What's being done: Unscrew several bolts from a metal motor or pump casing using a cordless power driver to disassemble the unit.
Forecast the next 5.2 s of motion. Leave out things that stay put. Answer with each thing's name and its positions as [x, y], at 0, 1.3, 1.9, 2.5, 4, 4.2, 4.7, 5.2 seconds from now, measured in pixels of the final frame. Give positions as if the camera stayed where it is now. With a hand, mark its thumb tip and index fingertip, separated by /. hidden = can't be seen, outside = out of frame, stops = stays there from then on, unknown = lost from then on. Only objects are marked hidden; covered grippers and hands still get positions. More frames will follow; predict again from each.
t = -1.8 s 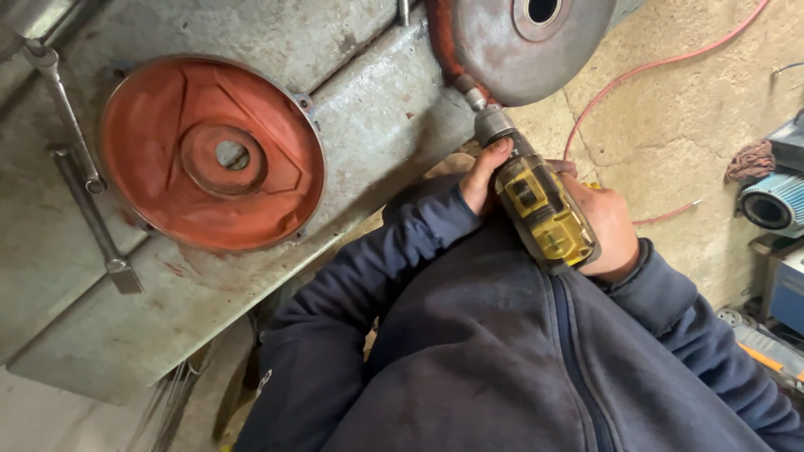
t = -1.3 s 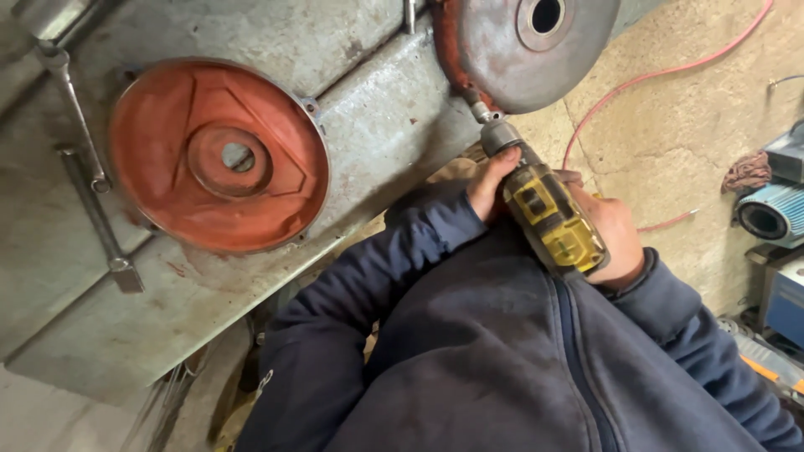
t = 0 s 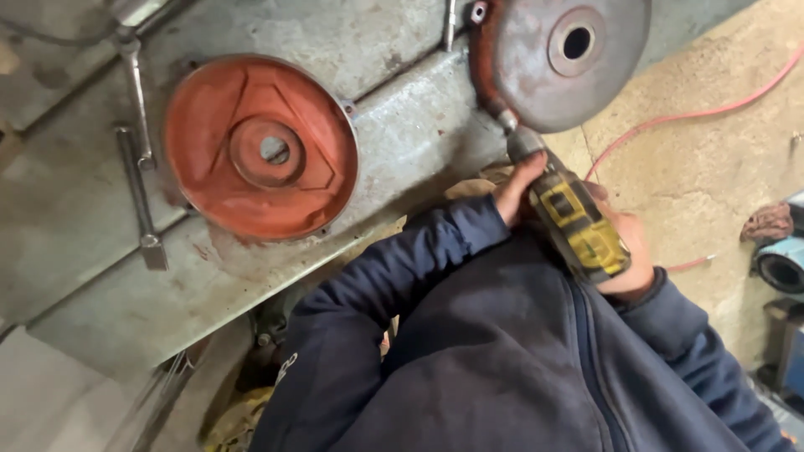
yellow and black cordless drill: [569, 213] [620, 213] [658, 196] outside outside outside outside [780, 168]
dark red-brown round motor end cover: [565, 44] [565, 44] [565, 44] [526, 51] [450, 97] [458, 95] [532, 68] [623, 125]
left hand: [544, 156]/[587, 188] [616, 170]/[624, 177] [638, 161]/[649, 148] [623, 159]/[629, 111] [408, 134]/[405, 101] [420, 145]/[397, 110] [516, 144]/[468, 106] [762, 253]/outside
right hand: [564, 244]/[565, 212] [634, 221]/[641, 197] [669, 196]/[663, 170] [748, 122]/[751, 90] [734, 22]/outside [736, 13]/outside [766, 20]/outside [752, 206]/[748, 170]

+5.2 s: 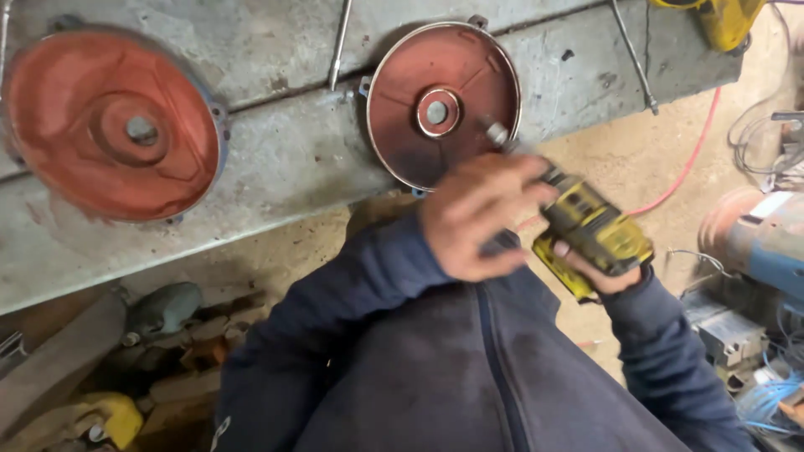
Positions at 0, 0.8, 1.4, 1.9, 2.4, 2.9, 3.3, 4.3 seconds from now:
yellow and black cordless drill: [582, 216] [595, 200] [583, 200] [573, 205] [566, 206] [571, 220] [581, 228] [591, 225]
left hand: [524, 250]/[538, 182] [628, 219]/[585, 172] [612, 222]/[560, 180] [594, 229]/[549, 182] [589, 233]/[553, 176] [595, 247]/[547, 201] [591, 253]/[546, 208] [602, 258]/[564, 202]
right hand: [561, 246]/[561, 213] [601, 199]/[582, 189] [589, 198]/[575, 182] [578, 200]/[565, 190] [566, 198]/[553, 197] [581, 220]/[569, 210] [592, 216]/[587, 202] [599, 211]/[583, 199]

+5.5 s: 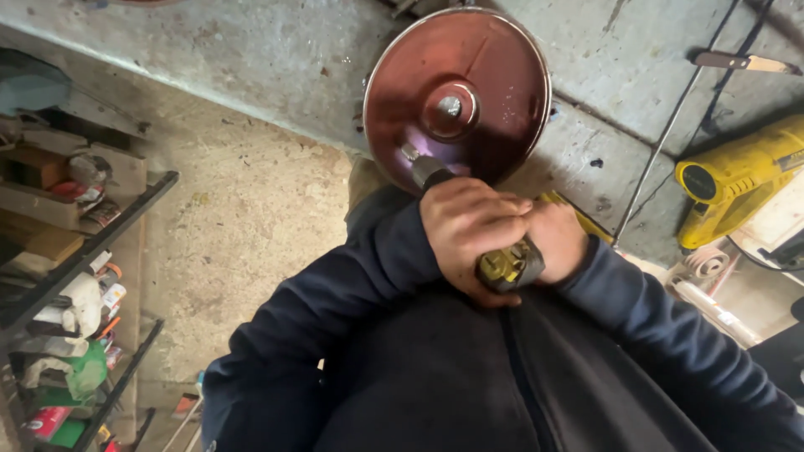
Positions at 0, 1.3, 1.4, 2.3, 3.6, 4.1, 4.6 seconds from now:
yellow and black cordless drill: [502, 261] [501, 263] [503, 259] [502, 267] [513, 268] [517, 271] [523, 267]
left hand: [521, 302]/[525, 226] [507, 303]/[519, 236] [508, 299]/[519, 232] [509, 307]/[520, 236] [508, 315]/[526, 252] [514, 315]/[525, 247] [522, 312]/[527, 243]
right hand: [506, 260]/[507, 238] [508, 248]/[512, 231] [505, 243]/[509, 226] [507, 260]/[515, 242] [522, 263]/[528, 247] [522, 263]/[522, 243] [517, 263]/[517, 236]

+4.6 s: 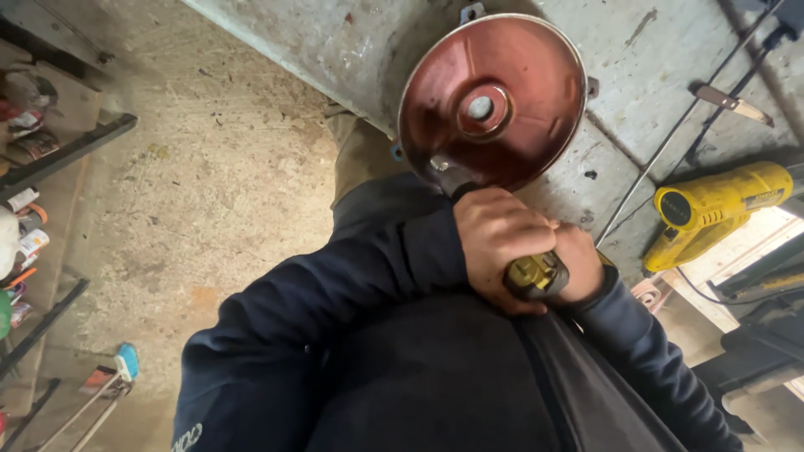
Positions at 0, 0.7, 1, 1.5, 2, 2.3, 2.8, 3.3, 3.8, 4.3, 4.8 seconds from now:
yellow and black cordless drill: [530, 270] [529, 273] [526, 277] [528, 274] [525, 281] [528, 280] [516, 270] [523, 251] [530, 254] [537, 240] [539, 168]
left hand: [537, 312]/[551, 244] [536, 315]/[548, 249] [533, 314]/[550, 248] [540, 315]/[544, 247] [533, 319]/[551, 248] [540, 318]/[549, 248] [530, 308]/[537, 235] [526, 292]/[557, 219] [557, 286]/[557, 207] [579, 261]/[574, 182] [583, 198]/[596, 132]
right hand: [517, 267]/[517, 241] [515, 271]/[516, 246] [513, 271]/[513, 244] [515, 274]/[516, 253] [518, 273]/[524, 248] [516, 274]/[519, 250] [503, 263]/[507, 238] [505, 239]/[510, 219] [514, 256]/[514, 236] [517, 244]/[512, 224] [517, 182]/[524, 160]

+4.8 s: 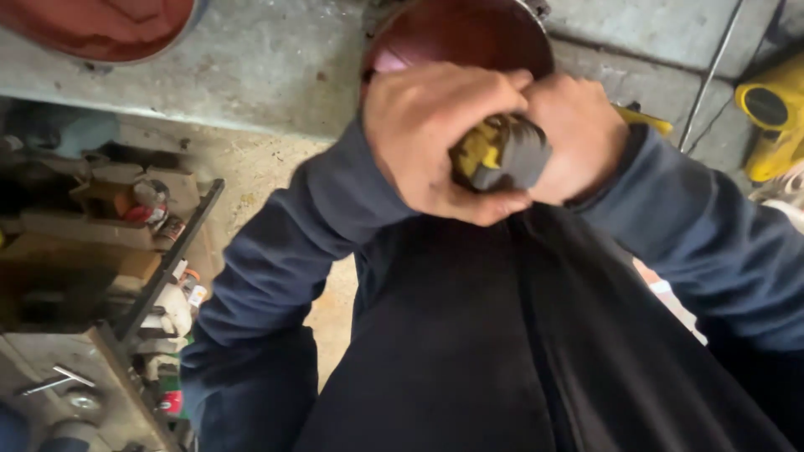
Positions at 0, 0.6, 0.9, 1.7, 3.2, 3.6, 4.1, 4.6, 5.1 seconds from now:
yellow and black cordless drill: [496, 152] [525, 250] [502, 187] [495, 121] [499, 112] [491, 116] [492, 117] [494, 118] [494, 124]
left hand: [523, 195]/[516, 113] [552, 287]/[543, 199] [533, 222]/[519, 133] [542, 154]/[523, 77] [552, 148]/[527, 72] [538, 149]/[526, 72] [547, 149]/[528, 72] [546, 151]/[530, 75] [543, 152]/[529, 82]
right hand: [499, 160]/[506, 130] [522, 237]/[523, 212] [497, 188]/[506, 154] [498, 155]/[483, 103] [498, 160]/[484, 108] [497, 154]/[479, 101] [498, 156]/[484, 100] [498, 159]/[479, 104] [500, 164]/[473, 101]

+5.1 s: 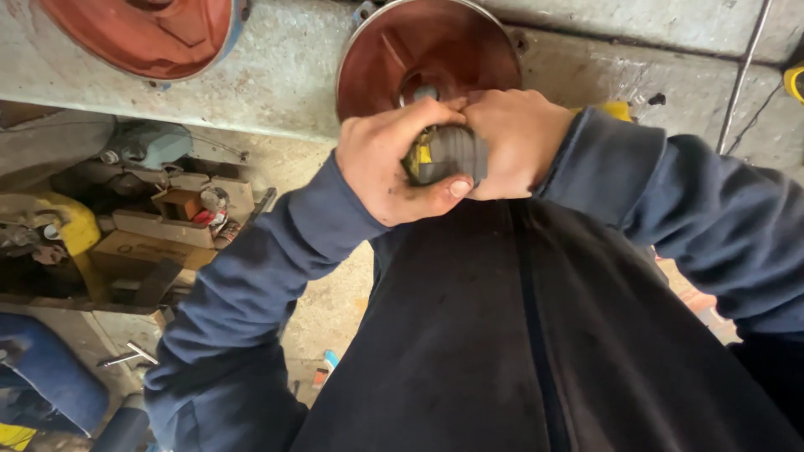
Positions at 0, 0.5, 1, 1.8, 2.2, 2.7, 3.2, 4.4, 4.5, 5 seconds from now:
yellow and black cordless drill: [443, 154] [446, 157] [447, 160] [446, 157] [444, 160] [437, 178] [431, 184] [415, 191] [418, 192] [420, 197]
left hand: [469, 182]/[456, 120] [471, 183]/[459, 120] [472, 186]/[458, 128] [468, 179]/[456, 129] [469, 184]/[456, 133] [458, 202]/[449, 137] [448, 212]/[441, 143] [429, 217]/[423, 148] [434, 220]/[428, 150] [433, 222]/[427, 155]
right hand: [460, 189]/[441, 131] [468, 188]/[458, 139] [467, 191]/[460, 144] [465, 192]/[452, 145] [460, 193]/[458, 151] [476, 198]/[478, 169] [473, 200]/[471, 171] [459, 205]/[454, 177] [464, 206]/[457, 178] [469, 204]/[463, 180]

